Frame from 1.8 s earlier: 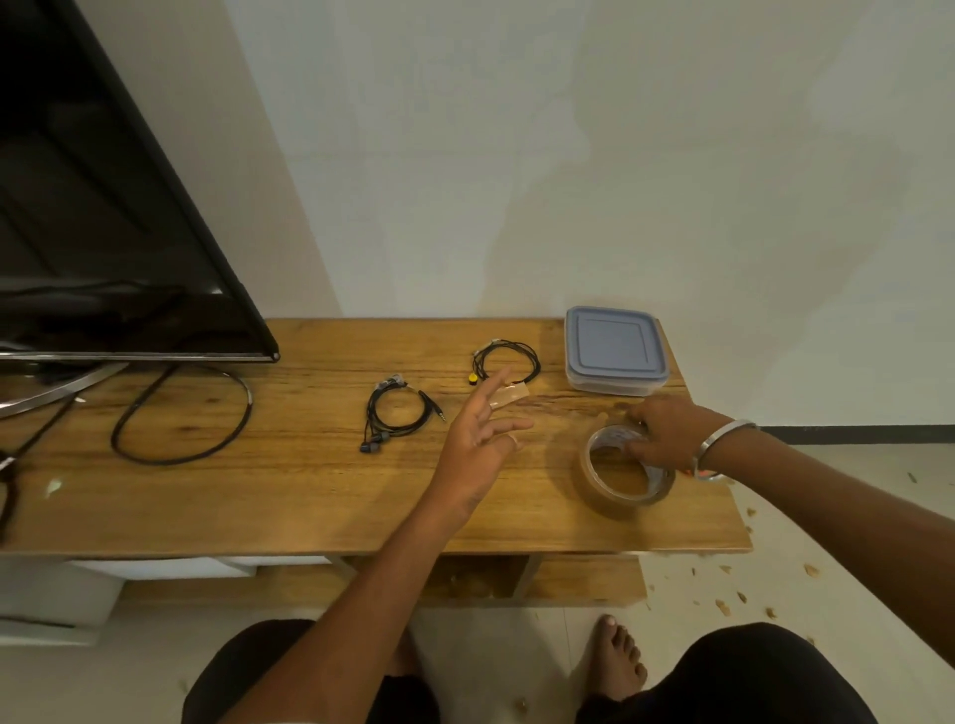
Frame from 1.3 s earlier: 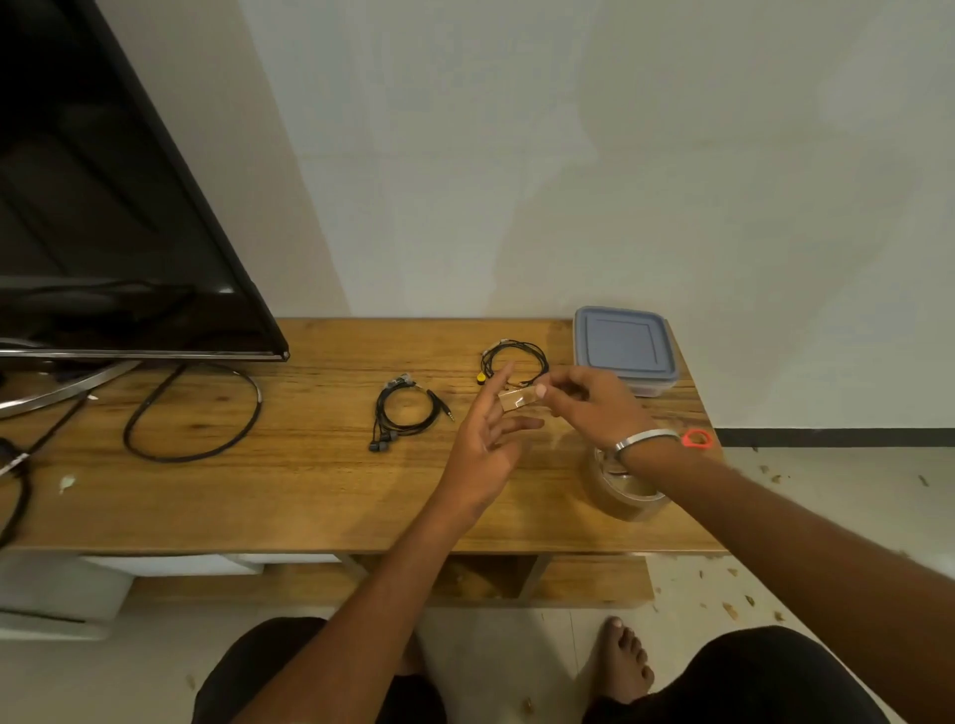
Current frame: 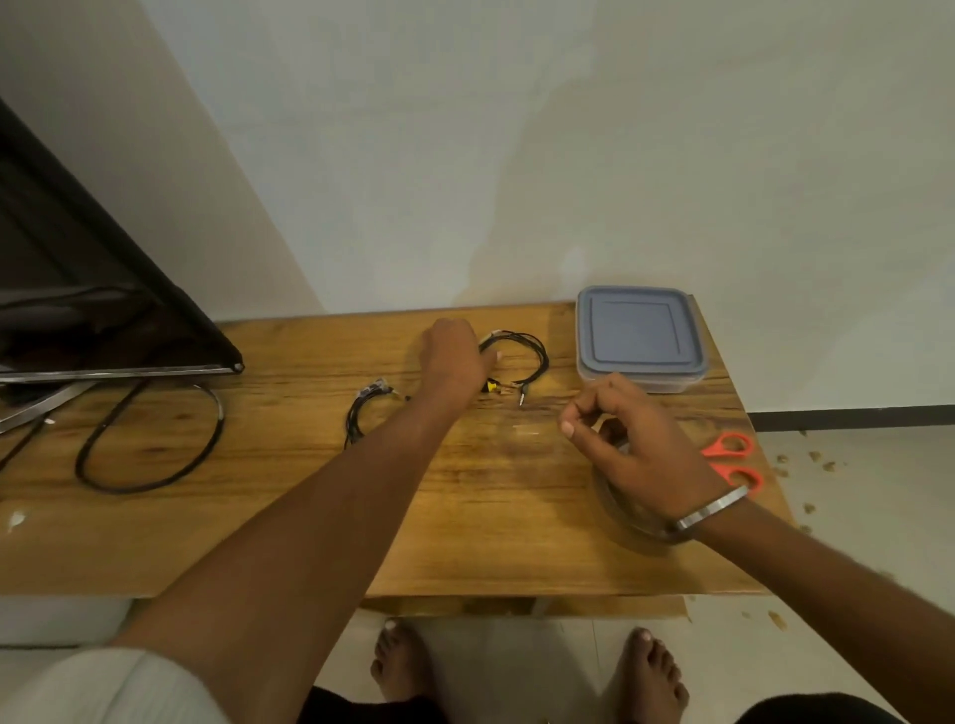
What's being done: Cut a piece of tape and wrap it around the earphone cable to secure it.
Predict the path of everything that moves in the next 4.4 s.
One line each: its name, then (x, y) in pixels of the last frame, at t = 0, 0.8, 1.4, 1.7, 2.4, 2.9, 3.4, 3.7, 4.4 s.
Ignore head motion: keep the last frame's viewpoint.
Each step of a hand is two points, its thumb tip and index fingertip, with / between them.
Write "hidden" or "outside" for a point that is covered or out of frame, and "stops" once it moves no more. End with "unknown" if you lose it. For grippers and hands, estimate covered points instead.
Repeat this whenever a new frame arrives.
small strip of brown tape: (537, 428) (550, 421) (551, 421) (539, 417) (546, 295) (509, 321) (494, 323) (488, 328) (481, 405)
coiled earphones with yellow earbuds: (512, 363) (517, 357) (486, 358) (458, 358) (435, 373) (442, 387) (451, 411) (461, 425) (468, 450)
left hand: (499, 348)/(473, 346) (535, 371)/(523, 391) (484, 366)/(490, 369) (437, 333)/(460, 350) (396, 334)/(411, 352) (398, 355)/(405, 367) (396, 403)/(439, 378) (401, 367)/(448, 338) (457, 393)/(481, 392)
right hand: (563, 424)/(562, 425) (576, 416)/(574, 415) (576, 418)/(577, 418) (566, 411)/(569, 411) (501, 370)/(564, 311) (463, 404)/(521, 340) (480, 385)/(516, 334) (485, 389)/(512, 334) (496, 388)/(501, 390)

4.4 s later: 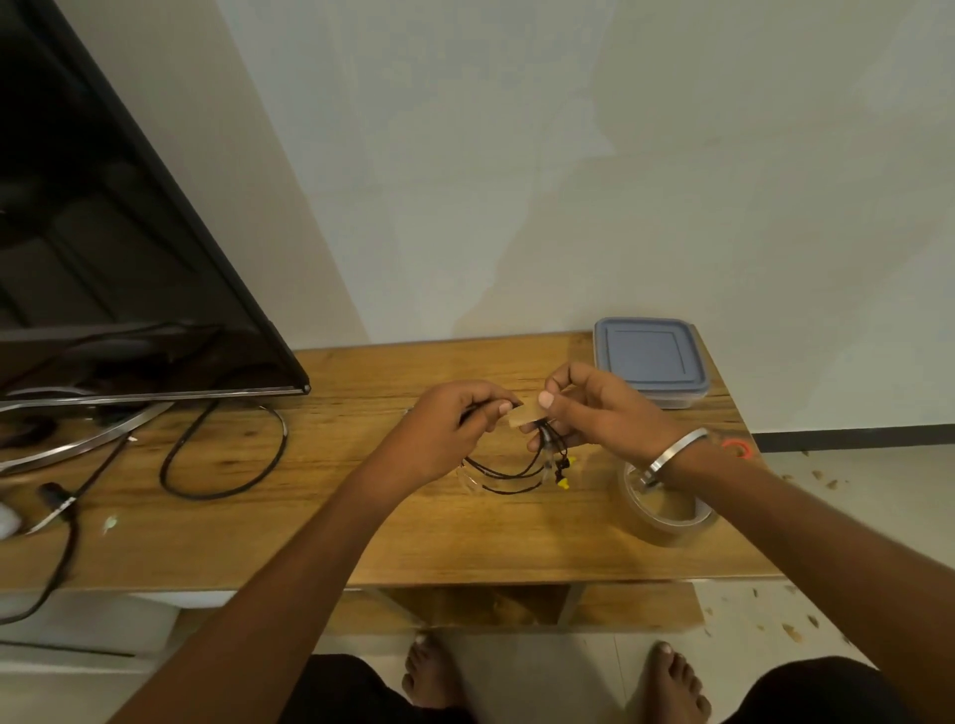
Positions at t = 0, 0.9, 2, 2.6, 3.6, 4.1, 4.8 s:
small strip of brown tape: (525, 413) (540, 425) (538, 438) (530, 416) (527, 433) (529, 441) (522, 443)
coiled earphones with yellow earbuds: (513, 452) (522, 463) (523, 465) (525, 456) (521, 465) (524, 472) (519, 473)
left hand: (504, 404)/(523, 404) (543, 438)/(546, 426) (527, 436)/(534, 423) (517, 417)/(527, 411) (515, 423)/(537, 417) (515, 437)/(533, 430) (517, 440)/(525, 438)
right hand: (539, 399)/(543, 400) (538, 424)/(544, 421) (536, 430)/(549, 403) (540, 436)/(529, 434) (526, 454)/(532, 451) (528, 450)/(537, 456) (524, 436)/(525, 440)

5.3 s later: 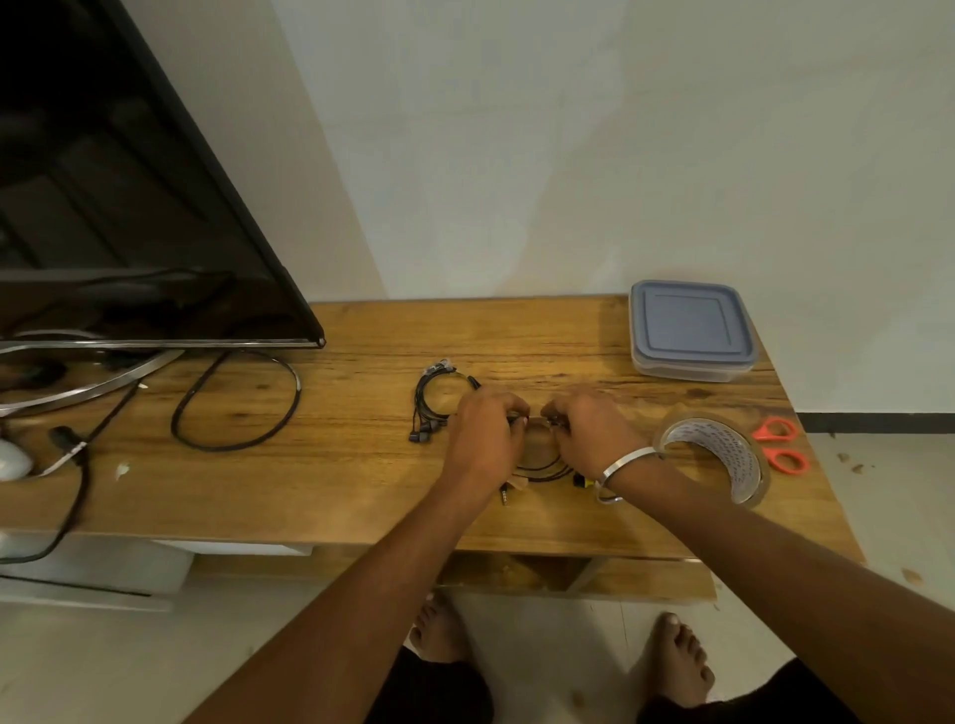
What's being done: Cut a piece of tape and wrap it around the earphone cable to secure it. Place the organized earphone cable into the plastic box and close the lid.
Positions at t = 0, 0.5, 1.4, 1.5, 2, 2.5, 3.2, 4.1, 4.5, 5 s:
clear plastic box: (691, 339) (691, 339) (676, 338) (658, 341) (559, 359) (552, 359) (553, 359) (552, 353) stops
blue-grey square lid: (691, 322) (691, 322) (677, 321) (659, 324) (559, 343) (552, 345) (553, 345) (666, 310) (647, 347) (642, 350)
left hand: (523, 417)/(531, 408) (557, 390)/(571, 372) (612, 360)/(610, 349) (600, 367)/(599, 355) (507, 394)/(506, 384) (499, 399)/(504, 387) (499, 406)/(512, 396) (493, 390)/(493, 384) (436, 381)/(422, 362) (436, 397)/(424, 399)
right hand: (558, 418)/(542, 404) (581, 390)/(577, 372) (716, 360)/(718, 333) (702, 362)/(700, 335) (604, 382)/(599, 355) (509, 402)/(507, 377) (514, 397)/(520, 387) (732, 310)/(744, 286) (693, 368)/(704, 362) (682, 373)/(687, 385)

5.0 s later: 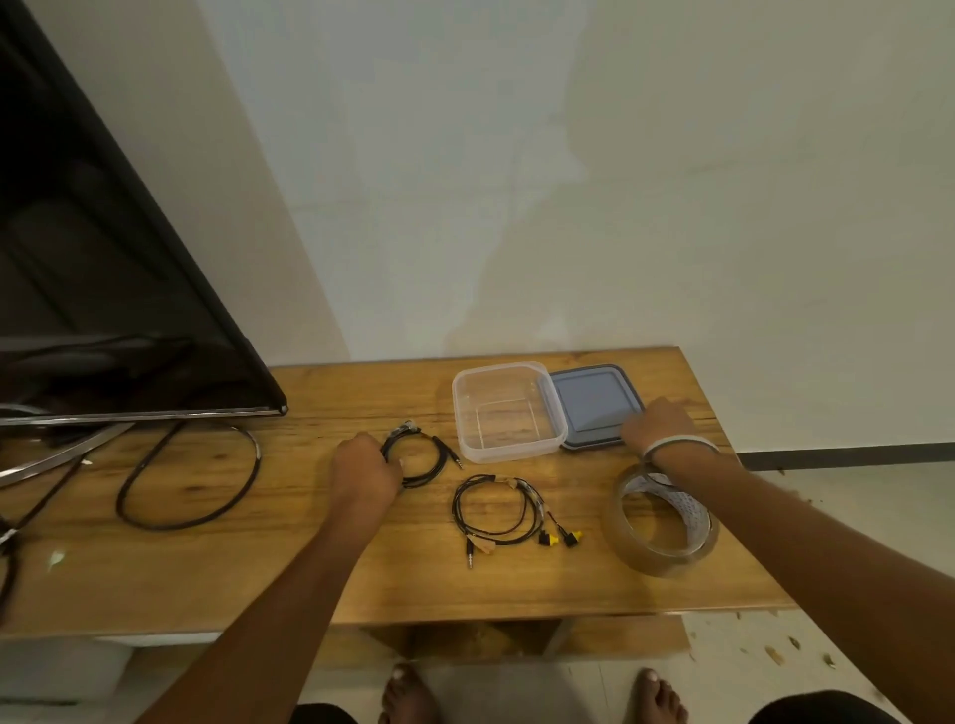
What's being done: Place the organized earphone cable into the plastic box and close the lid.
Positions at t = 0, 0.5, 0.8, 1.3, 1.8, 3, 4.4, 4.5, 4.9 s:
coiled earphones with yellow earbuds: (501, 512) (501, 512) (501, 512) (491, 525) (492, 527) (488, 532) (477, 435) stops
coiled black earphones: (415, 457) (417, 467) (412, 464) (420, 471) (415, 465) (512, 415) (474, 442) stops
clear plastic box: (509, 411) (509, 411) (509, 411) (509, 411) (509, 411) (509, 411) (487, 434) stops
left hand: (400, 459)/(388, 462) (391, 461)/(390, 476) (386, 453)/(381, 449) (384, 458)/(386, 465) (379, 451)/(376, 431) (487, 400)/(485, 401) (432, 431)/(427, 406) stops
right hand: (633, 426)/(638, 438) (557, 455)/(546, 441) (528, 497)/(528, 483) (522, 490)/(520, 472) (522, 496)/(519, 472) (524, 494)/(519, 473) (506, 407)/(511, 418) (512, 400)/(518, 408) (569, 430)/(584, 413)

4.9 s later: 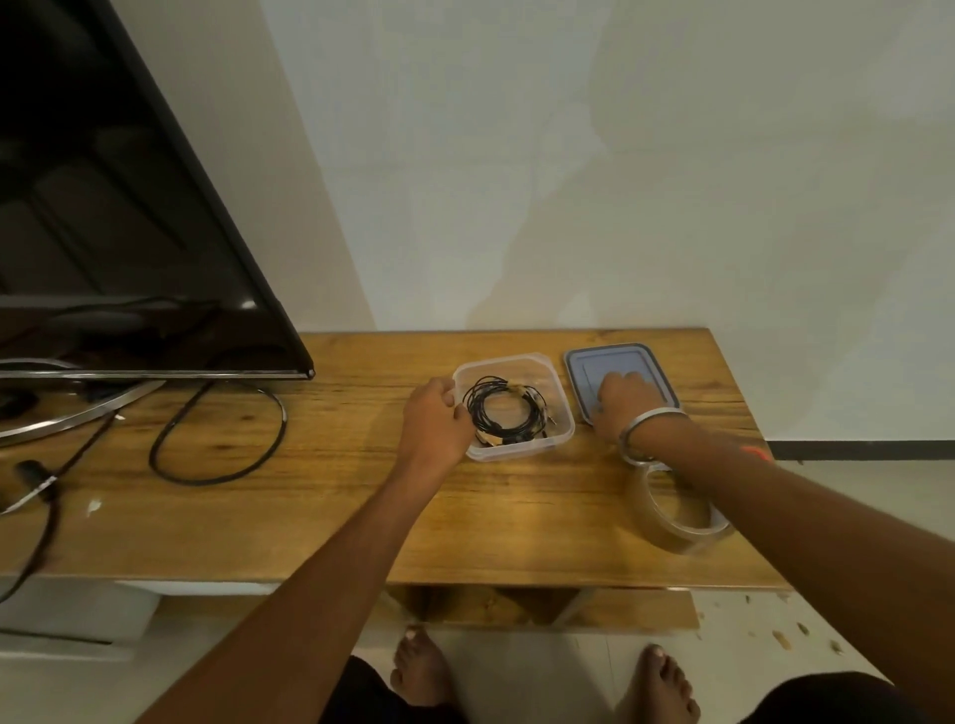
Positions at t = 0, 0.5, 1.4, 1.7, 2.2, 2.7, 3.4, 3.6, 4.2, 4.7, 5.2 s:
clear plastic box: (513, 406) (512, 407) (512, 407) (513, 406) (518, 411) (515, 412) (519, 413) (519, 414) (551, 391) (649, 373) (650, 375)
blue-grey square lid: (619, 382) (622, 376) (588, 338) (583, 297) (522, 391) (514, 397) (519, 401) (519, 402) (551, 378) (649, 361) (650, 360)
left hand: (459, 403)/(451, 379) (459, 401)/(451, 378) (458, 401)/(447, 379) (457, 402)/(447, 379) (460, 404)/(452, 378) (473, 396)/(455, 378) (495, 434)/(476, 376) (495, 434)/(472, 373) (525, 400)/(496, 361) (621, 378)/(591, 340) (665, 480)/(602, 430)
right hand: (594, 407)/(609, 391) (594, 392)/(602, 376) (630, 322)/(630, 309) (632, 298)/(641, 279) (576, 388)/(575, 391) (568, 401)/(570, 402) (565, 422)/(561, 417) (565, 424)/(564, 411) (596, 389)/(596, 360) (702, 370)/(698, 366) (726, 473)/(737, 446)

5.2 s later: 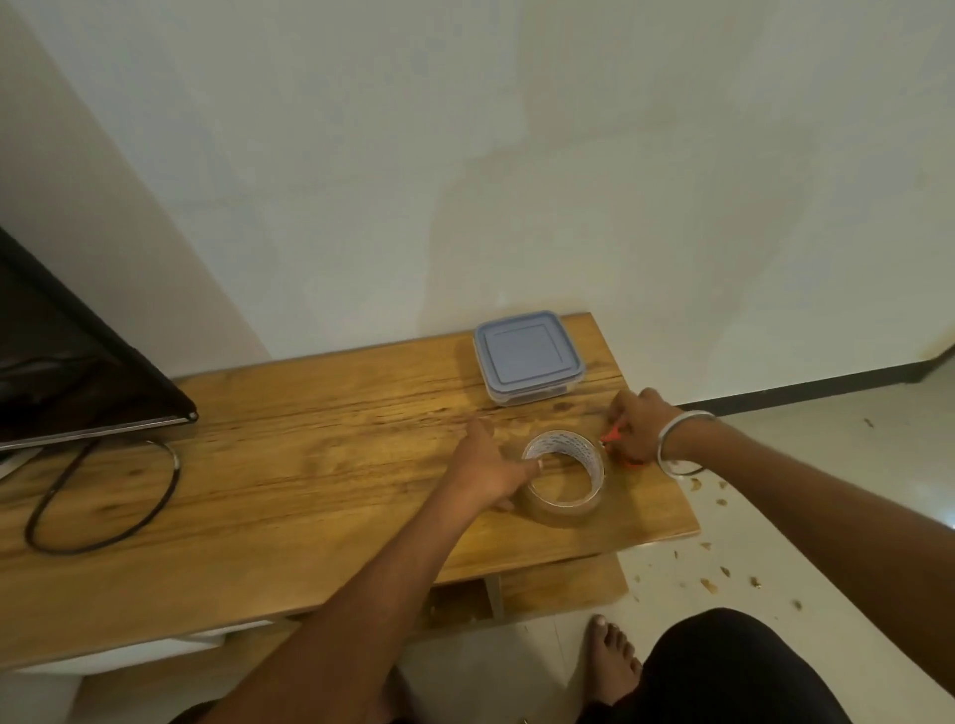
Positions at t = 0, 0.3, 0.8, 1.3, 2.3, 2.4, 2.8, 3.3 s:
brown tape roll: (561, 473) (494, 468) (483, 451) (604, 429) (614, 447) stops
orange-handled scissors: (616, 437) (560, 446) (500, 465) (515, 453) (535, 473) (536, 474) (531, 460) (530, 452)
left hand: (545, 462)/(492, 424) (474, 463)/(441, 427) (467, 444)/(453, 438) (521, 461)/(521, 452) (539, 489)/(547, 470) (541, 483)/(548, 467) (538, 476)/(536, 452) (550, 477)/(553, 462)
right hand: (605, 444)/(615, 418) (551, 454)/(571, 429) (507, 385)/(528, 419) (630, 408)/(629, 396) (635, 431)/(644, 417) stops

